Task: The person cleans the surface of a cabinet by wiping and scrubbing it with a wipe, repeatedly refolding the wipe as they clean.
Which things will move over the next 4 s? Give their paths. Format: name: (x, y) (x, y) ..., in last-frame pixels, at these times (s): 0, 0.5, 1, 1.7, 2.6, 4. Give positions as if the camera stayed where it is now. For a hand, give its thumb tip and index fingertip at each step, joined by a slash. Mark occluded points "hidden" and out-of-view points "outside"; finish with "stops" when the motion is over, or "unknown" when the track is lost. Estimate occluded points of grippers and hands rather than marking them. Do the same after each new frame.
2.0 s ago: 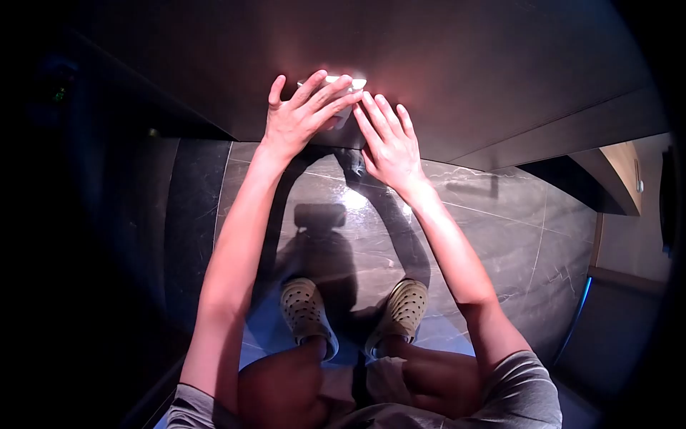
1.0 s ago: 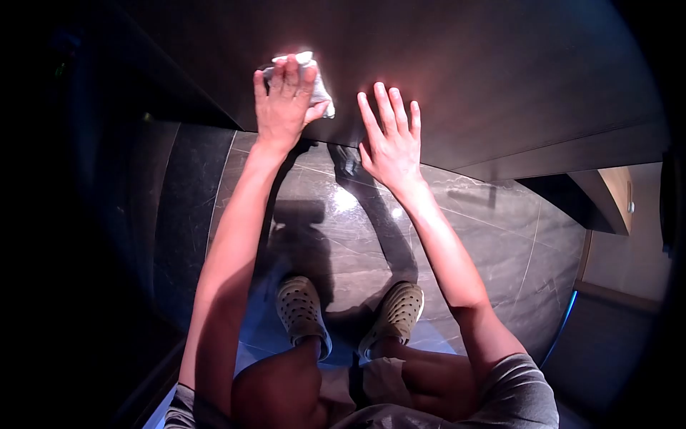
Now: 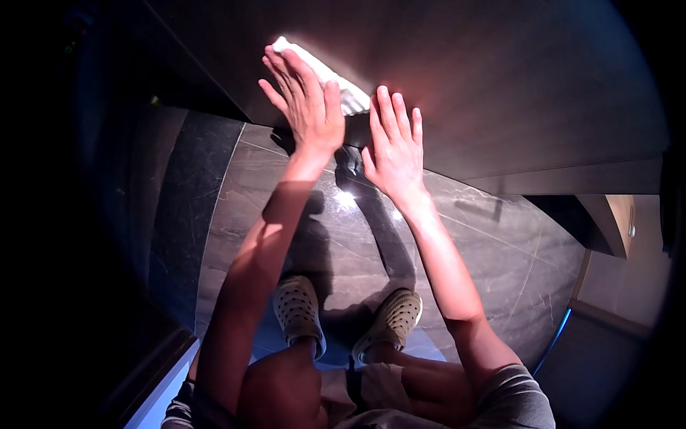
white wipe: (325, 75) (270, 64) (263, 60) (247, 75) (252, 82) (268, 71)
left hand: (336, 81)/(282, 49) (237, 63)/(213, 73) (253, 55)/(208, 55) (238, 71)/(203, 73) (245, 77)/(213, 78) (271, 68)/(222, 61)
right hand: (371, 148)/(372, 102) (374, 151)/(374, 105) (337, 137)/(327, 88) (329, 126)/(315, 82) (331, 128)/(318, 82) (369, 140)/(366, 92)

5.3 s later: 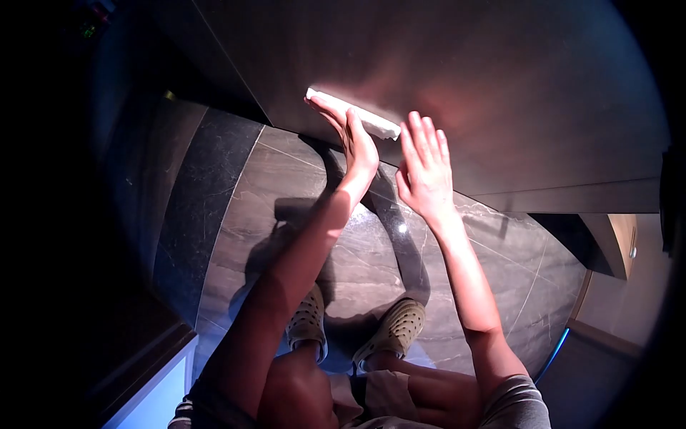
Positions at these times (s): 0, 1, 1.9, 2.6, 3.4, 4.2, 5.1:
white wipe: (355, 113) (365, 116) (386, 107) (416, 132) (427, 146) (488, 191) (514, 216)
left hand: (347, 107)/(312, 98) (330, 103)/(344, 121) (342, 86)/(362, 109) (302, 123)/(299, 107) (415, 177)/(408, 163) (452, 196)/(476, 189) (482, 206)/(510, 204)
right hand: (404, 168)/(404, 125) (368, 114)/(346, 120) (395, 109)/(366, 116) (407, 140)/(412, 144) (438, 169)/(440, 164) (485, 205)/(491, 196) (514, 215)/(519, 217)

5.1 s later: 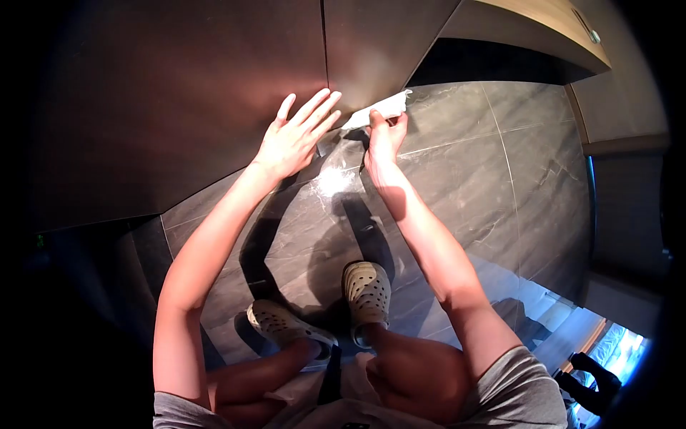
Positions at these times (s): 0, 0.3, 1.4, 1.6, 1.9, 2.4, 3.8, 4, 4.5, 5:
white wipe: (377, 110) (372, 93) (379, 103) (353, 111) (367, 105) (340, 109) (332, 112) (344, 104) (331, 111) (335, 106)
left hand: (310, 141)/(336, 112) (299, 126)/(329, 99) (315, 112)/(325, 101) (316, 113)/(326, 101) (314, 112)/(325, 98) (294, 143)/(318, 116) (263, 141)/(292, 118) (263, 143)/(292, 119) (262, 137)/(296, 115) (265, 136)/(298, 114)
right hand: (373, 110)/(387, 104) (358, 99)/(378, 94) (377, 100)/(385, 97) (347, 113)/(354, 109) (363, 103)/(374, 99) (329, 116)/(336, 111) (323, 119)/(329, 116) (333, 109)/(341, 108) (322, 117)/(328, 115) (327, 110)/(332, 111)

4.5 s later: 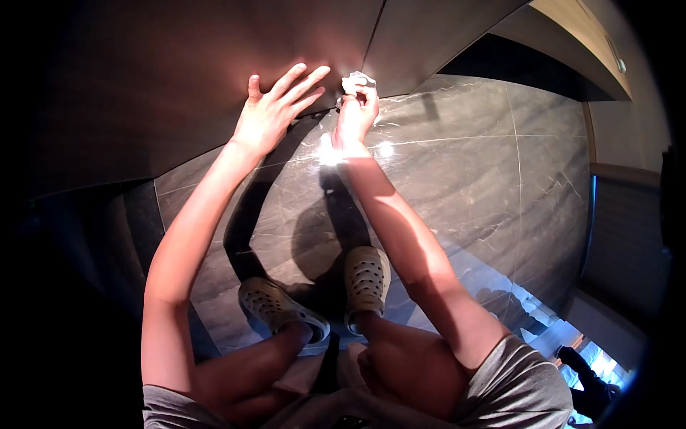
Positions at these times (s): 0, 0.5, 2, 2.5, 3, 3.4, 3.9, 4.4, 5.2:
white wipe: (357, 86) (363, 81) (332, 93) (360, 83) (363, 86) (326, 98) (339, 93) (358, 89) (324, 93)
left hand: (279, 103)/(320, 85) (282, 103)/(323, 84) (260, 107)/(305, 85) (259, 105)/(305, 87) (260, 108)/(303, 89) (261, 110)/(302, 89) (259, 110)/(302, 89) (254, 121)/(291, 98) (245, 133)/(275, 108)
right hand: (345, 90)/(353, 89) (354, 83)/(359, 85) (328, 99)/(331, 98) (353, 90)/(356, 86) (362, 88)/(362, 84) (326, 99)/(326, 95) (333, 96)/(336, 95) (352, 93)/(356, 90) (318, 101)/(322, 99)

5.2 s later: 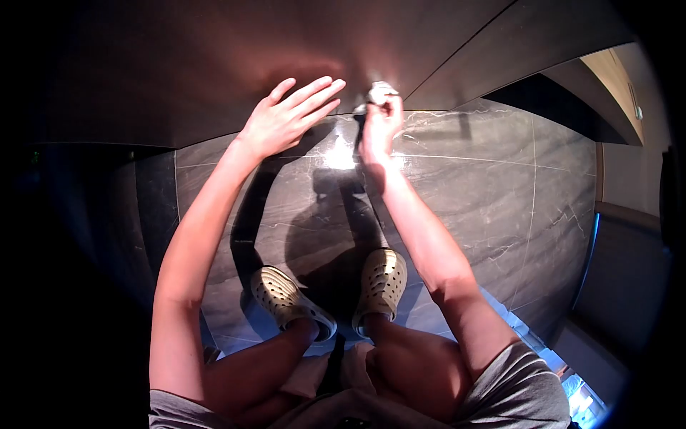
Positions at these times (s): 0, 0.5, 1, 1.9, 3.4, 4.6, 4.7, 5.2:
white wipe: (377, 94) (382, 93) (368, 96) (335, 96) (355, 87) (298, 106) (305, 103) (307, 98)
left hand: (297, 117)/(337, 98) (282, 111)/(319, 92) (276, 113)/(321, 96) (273, 100)/(317, 88) (254, 103)/(301, 85) (251, 101)/(291, 84) stops
right hand: (370, 100)/(375, 99) (372, 97)/(379, 96) (361, 99)/(366, 97) (331, 100)/(336, 102) (351, 99)/(355, 92) (297, 111)/(299, 107) (303, 109)/(306, 104) (304, 104)/(310, 101)

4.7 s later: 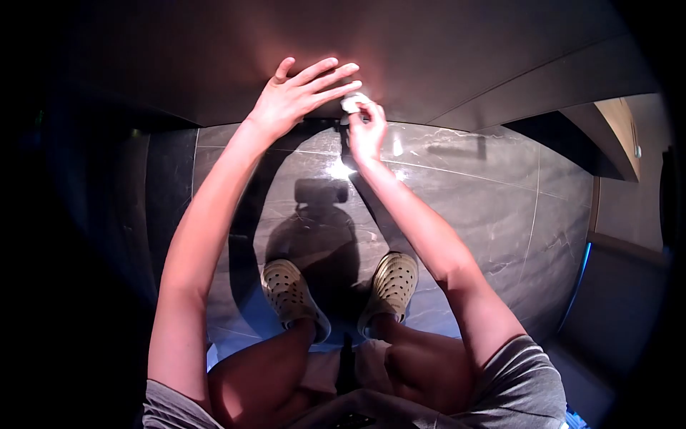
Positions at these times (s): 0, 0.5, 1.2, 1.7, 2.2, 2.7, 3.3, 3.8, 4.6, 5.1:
white wipe: (354, 103) (359, 99) (347, 98) (350, 97) (344, 102) (338, 110) (332, 122) (335, 142) (344, 134) (352, 119)
left hand: (309, 88)/(356, 80) (309, 88)/(357, 80) (263, 98)/(297, 78) (288, 117)/(307, 89) (280, 119)/(289, 90) (331, 133)/(330, 103) (322, 125)/(328, 114) (329, 139)/(334, 133) stops
right hand: (351, 108)/(354, 104) (354, 104)/(362, 102) (342, 104)/(348, 101) (343, 108)/(348, 101) (345, 103)/(352, 102) (336, 117)/(342, 114) (357, 134)/(362, 122) (349, 124)/(347, 119) (365, 120)/(358, 119) (351, 125)/(347, 119)

